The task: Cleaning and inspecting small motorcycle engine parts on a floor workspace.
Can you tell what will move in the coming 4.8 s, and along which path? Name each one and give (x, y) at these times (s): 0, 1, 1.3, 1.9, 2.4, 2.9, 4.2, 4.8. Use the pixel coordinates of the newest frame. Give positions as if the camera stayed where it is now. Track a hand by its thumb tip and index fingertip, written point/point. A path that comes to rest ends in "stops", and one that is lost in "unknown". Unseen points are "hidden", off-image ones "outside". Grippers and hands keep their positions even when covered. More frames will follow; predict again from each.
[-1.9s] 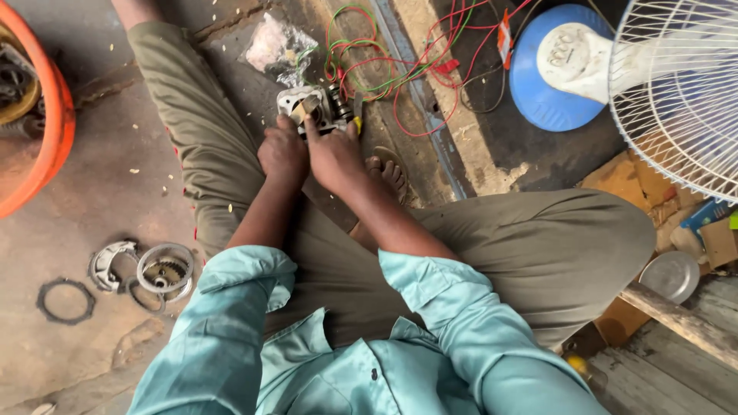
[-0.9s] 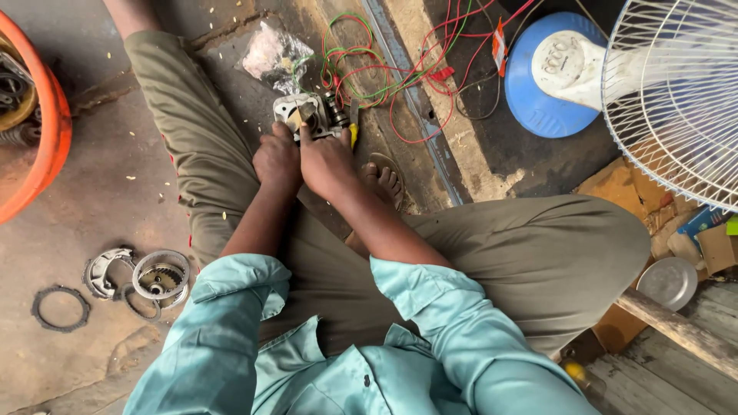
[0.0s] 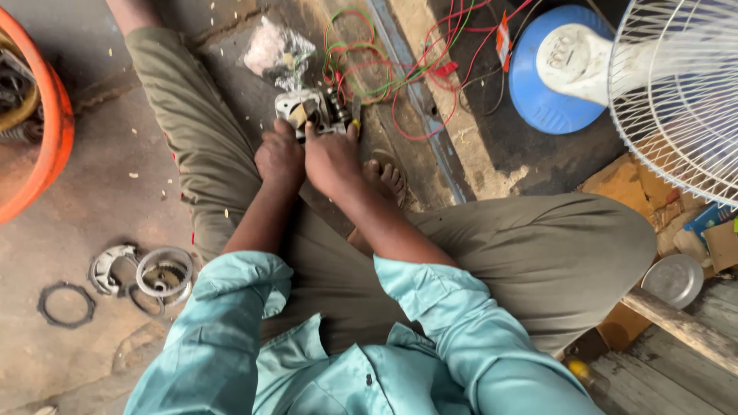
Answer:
thin yellow-orange scraper blade: (307, 119) (312, 125) (314, 123) (323, 133) (309, 118) stops
left hand: (292, 136)/(280, 134) (310, 135)/(281, 135) (310, 134)/(281, 134) (297, 142)/(279, 132) stops
right hand: (319, 146)/(310, 122) (315, 149)/(314, 135) (319, 152)/(317, 133) (327, 157)/(326, 145) (317, 154)/(312, 126) stops

